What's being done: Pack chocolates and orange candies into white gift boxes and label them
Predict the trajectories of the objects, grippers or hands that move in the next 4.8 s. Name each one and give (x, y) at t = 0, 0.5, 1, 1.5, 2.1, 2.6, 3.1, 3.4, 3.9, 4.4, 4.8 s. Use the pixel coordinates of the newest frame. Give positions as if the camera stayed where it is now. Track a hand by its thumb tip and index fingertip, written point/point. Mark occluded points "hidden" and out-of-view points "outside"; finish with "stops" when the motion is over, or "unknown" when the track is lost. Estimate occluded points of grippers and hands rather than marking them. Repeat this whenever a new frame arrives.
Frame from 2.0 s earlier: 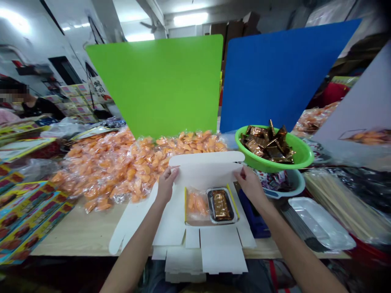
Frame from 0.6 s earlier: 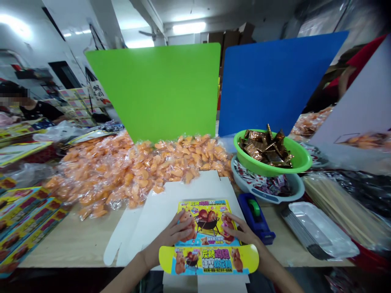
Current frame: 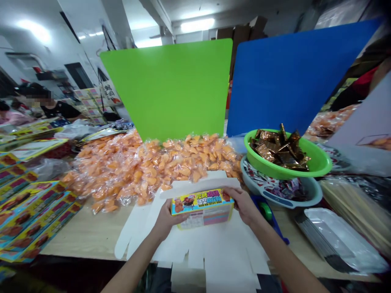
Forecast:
colorful printed gift box: (202, 208) (203, 207) (204, 208) (205, 209) (203, 210) (204, 209) (211, 208) (220, 202) stops
left hand: (188, 216)/(183, 202) (188, 214)/(184, 202) (188, 216)/(182, 201) (174, 192)/(167, 211) (178, 204)/(178, 194) (180, 208)/(180, 208) (197, 216)/(203, 209) (211, 209)/(216, 203) (214, 208)/(222, 203) (212, 205)/(219, 199) (212, 205)/(219, 199)
right hand: (225, 187)/(225, 193) (229, 185)/(221, 184) (229, 208)/(226, 192) (227, 207)/(225, 194) (223, 204)/(226, 195) (227, 201)/(223, 196) (230, 210)/(224, 202) (239, 189)/(233, 181) (236, 184)/(230, 181) (279, 231)/(279, 235) (282, 230)/(282, 236)

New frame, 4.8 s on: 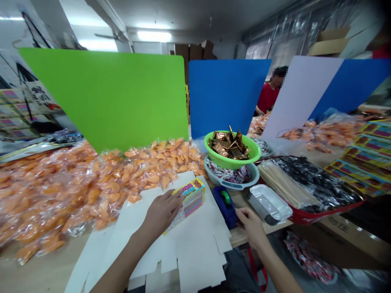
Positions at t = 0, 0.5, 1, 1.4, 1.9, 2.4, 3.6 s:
left hand: (179, 206)/(185, 198) (180, 205)/(185, 197) (183, 205)/(188, 198) (182, 204)/(186, 198) (182, 204)/(185, 197) (181, 204)/(185, 196) (170, 216)/(174, 210)
right hand: (235, 210)/(237, 215) (237, 226)/(239, 232) (200, 190)/(207, 185) (193, 187)/(203, 188) (218, 199)/(221, 197) (234, 211)/(235, 215) (186, 206)/(193, 204)

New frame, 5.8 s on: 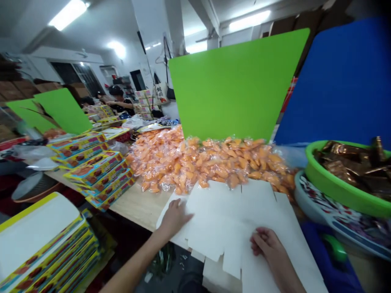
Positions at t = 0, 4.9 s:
white folding gift box with yellow edges: (229, 224) (250, 254)
right hand: (252, 232)/(257, 230) (251, 211)/(242, 206)

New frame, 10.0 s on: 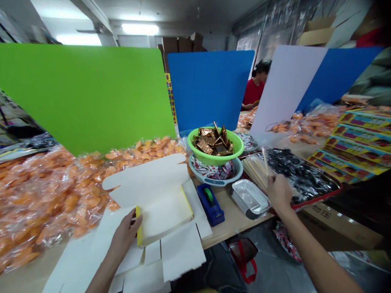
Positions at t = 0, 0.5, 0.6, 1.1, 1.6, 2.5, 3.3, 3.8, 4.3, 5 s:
wooden skewer: (266, 163) (159, 216) (159, 217) (164, 209) stops
aluminum foil tray: (251, 196) (251, 196) (251, 196) (248, 194) (248, 188) hidden (220, 200) (222, 203) (222, 195) (205, 206)
small purple sachet: hidden hidden hidden hidden hidden hidden (223, 196) (227, 195) (226, 188) (209, 194)
small white and red sachet: hidden hidden hidden hidden hidden hidden hidden (224, 200) (223, 192) (210, 202)
left hand: (141, 215)/(141, 209) (140, 217)/(140, 208) (140, 217)/(140, 209) (140, 214)/(139, 208) (156, 213)/(149, 201) unknown
right hand: (271, 176)/(271, 179) (175, 213)/(171, 220) (171, 214)/(170, 221) (239, 196)/(243, 197) (248, 190)/(251, 194) (227, 170)/(228, 172) (217, 171)/(218, 174) (282, 166)/(271, 164) unknown

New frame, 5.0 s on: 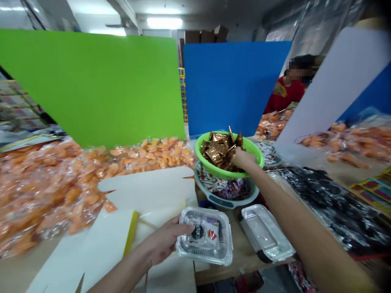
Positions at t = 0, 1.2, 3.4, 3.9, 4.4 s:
white folding gift box with yellow edges: (158, 216) (168, 211) hidden hidden (167, 228)
aluminum foil tray: (205, 235) (184, 218) (195, 230) stops
gold-wrapped chocolate packet: (232, 153) (180, 224) hidden (191, 238) (191, 238)
left hand: (195, 228)/(198, 219) (161, 217)/(162, 205) (156, 168)/(164, 160) (149, 158)/(150, 155) unknown
right hand: (231, 157)/(236, 152) (185, 233)/(190, 216) unknown

